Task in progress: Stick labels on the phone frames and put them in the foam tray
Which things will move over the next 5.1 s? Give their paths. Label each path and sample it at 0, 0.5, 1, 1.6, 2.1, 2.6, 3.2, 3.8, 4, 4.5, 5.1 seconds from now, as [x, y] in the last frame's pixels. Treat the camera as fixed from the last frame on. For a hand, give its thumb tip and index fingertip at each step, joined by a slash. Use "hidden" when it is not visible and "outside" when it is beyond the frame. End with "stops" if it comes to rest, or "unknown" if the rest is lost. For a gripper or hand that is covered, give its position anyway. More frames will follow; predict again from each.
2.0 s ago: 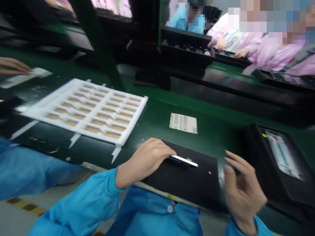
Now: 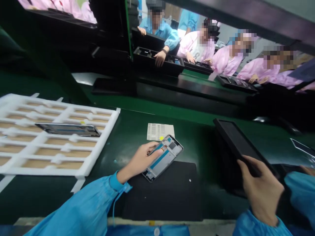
phone frame with yellow tab: [162, 158] [156, 161] [155, 167] [157, 171] [160, 172] [172, 196] [184, 191] [183, 189] [182, 188] [160, 164] [151, 158]
shallow black tray: [184, 122] [156, 106] stops
left hand: [165, 150]/[166, 148] [162, 155]/[165, 149] [162, 159]/[161, 155] [163, 161]/[158, 160] [166, 164]/[163, 164] [176, 195]/[180, 185] [176, 188]/[178, 186] [179, 188]/[178, 185] [172, 190]/[178, 187] [163, 156]/[167, 154] [157, 149]/[161, 146]

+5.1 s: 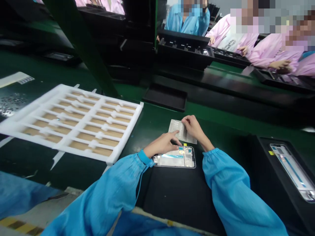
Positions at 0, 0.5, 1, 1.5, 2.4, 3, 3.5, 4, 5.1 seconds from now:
phone frame with yellow tab: [173, 157] [179, 165] [185, 185] [182, 186] [185, 188] [105, 121] [102, 119] stops
phone frame with yellow tab: [293, 172] [293, 172] [293, 172] [293, 172] [293, 172] [293, 172] [299, 169] outside [184, 166]
shallow black tray: [291, 174] [291, 174] [291, 174] [291, 174] [291, 174] [291, 174] [291, 174] [291, 174] [190, 102]
left hand: [179, 148]/[183, 146] [185, 157]/[188, 158] [183, 186]/[184, 180] [183, 188]/[184, 186] [179, 188]/[185, 185] [101, 119]/[101, 117] [131, 130]/[131, 112] outside/[253, 201] [188, 161]/[190, 153]
right hand: [184, 119]/[184, 122] [213, 147]/[213, 146] [208, 197]/[202, 190] [195, 193]/[186, 182] [212, 206]/[214, 193] unknown

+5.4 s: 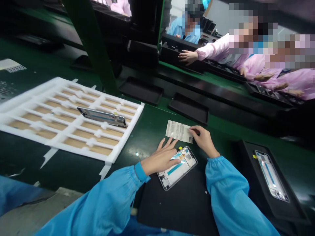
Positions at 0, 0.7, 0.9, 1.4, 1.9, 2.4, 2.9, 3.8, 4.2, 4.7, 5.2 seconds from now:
phone frame with yellow tab: [177, 168] [181, 171] [181, 170] [182, 171] [189, 172] [214, 206] [216, 200] [213, 199] [211, 196] [182, 164] [179, 166]
white label sheet: [179, 132] [180, 132] [180, 131] [180, 132] [185, 137] [186, 139] [186, 139] [186, 139] [186, 139] [184, 137] [183, 138]
left hand: [182, 162]/[175, 160] [183, 162]/[177, 160] [183, 162]/[176, 160] [184, 162]/[176, 161] [187, 162]/[181, 160] [195, 186]/[199, 186] [206, 193]/[208, 192] [204, 194]/[203, 190] [193, 193]/[202, 193] [183, 155]/[187, 153] [181, 157]/[185, 155]
right hand: [191, 130]/[189, 130] [192, 139]/[189, 140] [192, 139]/[190, 140] [198, 121]/[197, 123] [210, 134]/[207, 133] [218, 198]/[218, 198] [221, 201]/[219, 196] [220, 202]/[212, 198] [215, 200]/[209, 194] [190, 132]/[187, 133] [194, 125]/[192, 127]

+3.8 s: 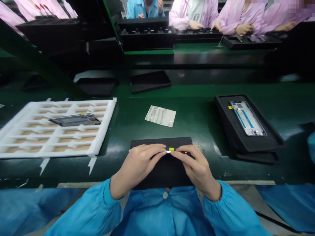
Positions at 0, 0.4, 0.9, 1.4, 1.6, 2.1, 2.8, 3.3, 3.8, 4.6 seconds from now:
phone frame with yellow tab: [162, 152] [162, 151] [151, 138] [152, 141] [150, 139] [149, 153] [146, 155] [150, 154] [83, 109] [80, 105]
left hand: [165, 153]/[166, 150] [156, 155]/[164, 152] [155, 130]/[160, 128] [154, 132]/[159, 130] [153, 132]/[158, 129] [147, 155]/[150, 151] [145, 155]/[150, 153] [145, 155]/[151, 153] [76, 109]/[82, 107] [46, 81]/[45, 78]
right hand: [182, 155]/[172, 153] [179, 155]/[168, 151] [161, 108]/[159, 110] [160, 100]/[160, 103] [160, 98]/[162, 101] [160, 152]/[154, 151] [155, 156]/[149, 148] [161, 160]/[151, 155] [179, 157]/[179, 149] [198, 158]/[193, 155]

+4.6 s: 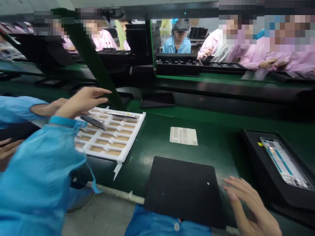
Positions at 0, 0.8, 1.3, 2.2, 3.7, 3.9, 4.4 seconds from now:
phone frame with yellow tab: [285, 163] [277, 167] [189, 164] [178, 166] [181, 163] [189, 174] [192, 178]
shallow black tray: [284, 167] [284, 167] [282, 171] [180, 101] stops
left hand: [114, 98]/[110, 94] [224, 203]/[222, 176] [189, 157]/[190, 152] [183, 158]/[179, 161] [186, 160]/[184, 160] [188, 172]/[192, 172] [194, 177]/[196, 176]
right hand: [230, 193]/[224, 188] [273, 180]/[305, 185] [260, 176]/[269, 167] [194, 138]/[194, 140] [210, 149]/[210, 149] [210, 176]/[209, 173] [205, 181]/[208, 184]

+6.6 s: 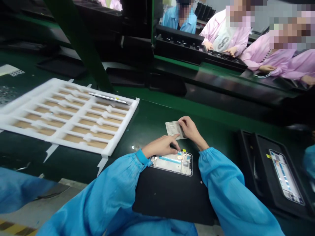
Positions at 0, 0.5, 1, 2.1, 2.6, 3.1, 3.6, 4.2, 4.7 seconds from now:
phone frame with yellow tab: [171, 163] [181, 168] [181, 180] [180, 183] [179, 182] [179, 183] [180, 182] [152, 168] [98, 117]
left hand: [178, 152]/[181, 151] [183, 163]/[187, 161] [178, 180]/[180, 176] [177, 183]/[179, 182] [177, 183]/[178, 183] [177, 184]/[178, 185] [177, 183]/[178, 182] [140, 161]/[147, 160] [97, 110]/[95, 111]
right hand: [180, 120]/[180, 122] [202, 150]/[213, 145] [190, 181]/[193, 175] [189, 188]/[184, 186] [189, 187]/[184, 188] [191, 190]/[182, 186] [192, 197]/[184, 186] [234, 186]/[235, 174] unknown

